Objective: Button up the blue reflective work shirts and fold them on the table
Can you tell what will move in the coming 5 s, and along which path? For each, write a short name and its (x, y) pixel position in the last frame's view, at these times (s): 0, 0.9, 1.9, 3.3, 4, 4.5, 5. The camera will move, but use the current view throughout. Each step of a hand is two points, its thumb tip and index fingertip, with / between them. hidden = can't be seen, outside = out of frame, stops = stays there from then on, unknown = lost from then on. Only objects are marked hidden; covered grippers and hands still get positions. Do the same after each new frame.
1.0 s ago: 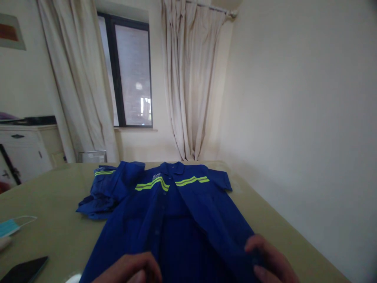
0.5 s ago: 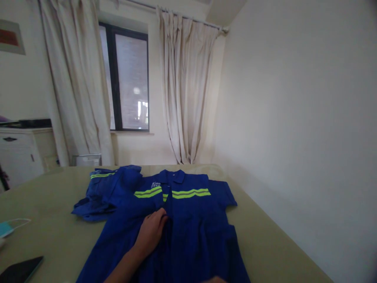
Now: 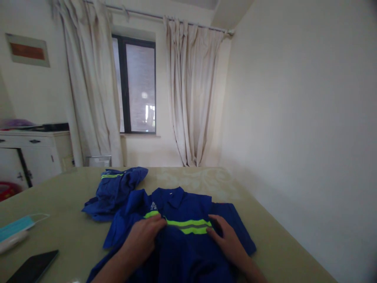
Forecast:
blue work shirt with reflective stripes: (176, 245) (138, 193) (160, 232) (177, 212) (183, 203) (181, 226) (185, 204)
left hand: (146, 223)/(162, 215) (161, 224)/(165, 224) (156, 274)/(175, 262) (146, 242)/(154, 222) (167, 214)/(168, 219) (160, 282)/(164, 247) (163, 204)/(166, 206)
right hand: (208, 229)/(208, 217) (180, 234)/(179, 233) (190, 220)/(190, 207) (195, 278)/(187, 264) (231, 188)/(225, 190) (206, 264)/(201, 233) (197, 215)/(198, 202)

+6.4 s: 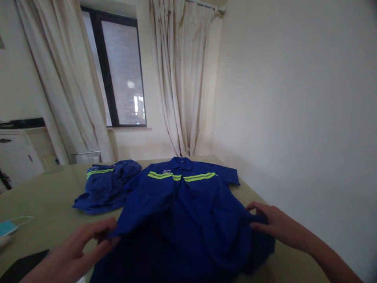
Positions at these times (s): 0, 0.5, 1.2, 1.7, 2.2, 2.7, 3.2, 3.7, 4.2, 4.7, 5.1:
blue work shirt with reflective stripes: (184, 208) (182, 210) (181, 203) (180, 194) (177, 194) stops
left hand: (108, 232)/(107, 225) (152, 271)/(166, 267) (179, 233)/(176, 212) unknown
right hand: (251, 225)/(246, 212) (195, 255)/(195, 228) (203, 206)/(193, 201) (184, 223)/(188, 196) (194, 193)/(195, 179) (191, 213)/(192, 207) (194, 209)/(194, 212) (186, 209)/(187, 211) (184, 221)/(179, 218) stops

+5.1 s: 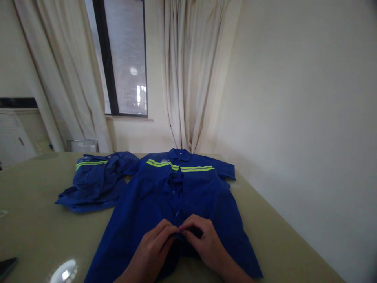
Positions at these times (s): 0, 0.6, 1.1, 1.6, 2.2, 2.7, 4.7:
blue work shirt with reflective stripes: (177, 200) (176, 200) (176, 200) (175, 200) (175, 201) (177, 204) (180, 216)
left hand: (173, 234)/(180, 234) (177, 231)/(179, 230) (177, 230)/(181, 229) (177, 232)/(179, 237) (175, 247)/(180, 248) (179, 269)/(186, 263) unknown
right hand: (181, 231)/(179, 232) (178, 238)/(179, 228) (181, 229)/(179, 230) (181, 230)/(182, 231) (184, 230)/(189, 237) (186, 226)/(191, 227) (220, 241)/(228, 241)

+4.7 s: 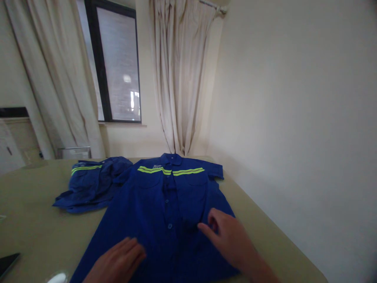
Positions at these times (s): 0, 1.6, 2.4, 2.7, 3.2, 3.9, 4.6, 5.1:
right hand: (202, 224)/(209, 225) (183, 201)/(182, 201) (177, 205)/(179, 205) (184, 213)/(180, 213) (179, 217)/(179, 218) (177, 219)/(177, 219) (178, 222)/(175, 223) (173, 213)/(171, 220)

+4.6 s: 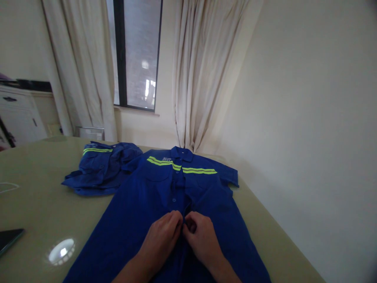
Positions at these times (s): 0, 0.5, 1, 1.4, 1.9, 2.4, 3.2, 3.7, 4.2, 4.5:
blue work shirt with reflective stripes: (177, 202) (176, 202) (177, 202) (177, 202) (177, 206) (176, 218) (181, 210) stops
left hand: (177, 224)/(181, 228) (176, 221)/(180, 225) (181, 216)/(177, 215) (179, 220)/(182, 221) (156, 235)/(164, 221) (150, 244)/(158, 236) (177, 210)/(180, 213) (178, 208)/(185, 209) (177, 210)/(184, 211) (178, 213)/(183, 211)
right hand: (186, 227)/(183, 228) (182, 217)/(178, 223) (183, 219)/(180, 221) (183, 215)/(184, 219) (208, 238)/(206, 219) (207, 219)/(213, 225) (197, 198)/(192, 200) (197, 199)/(190, 200) (182, 214)/(181, 209) (187, 212)/(183, 212)

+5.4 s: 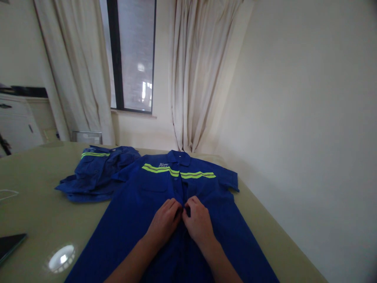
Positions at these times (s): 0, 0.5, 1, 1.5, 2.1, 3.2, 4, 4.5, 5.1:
blue work shirt with reflective stripes: (181, 209) (179, 210) (180, 208) (180, 207) (180, 212) (180, 218) stops
left hand: (179, 211)/(182, 213) (178, 211)/(182, 212) (177, 210)/(180, 207) (179, 208)/(181, 205) (175, 207)/(179, 209) (177, 196)/(181, 198) (177, 195)/(180, 195) stops
right hand: (187, 209)/(184, 210) (185, 206)/(181, 211) (184, 210)/(181, 208) (185, 208)/(183, 208) (192, 210)/(184, 205) (183, 197)/(182, 195) (183, 194)/(182, 193) (181, 194)/(177, 197) (183, 196)/(179, 197)

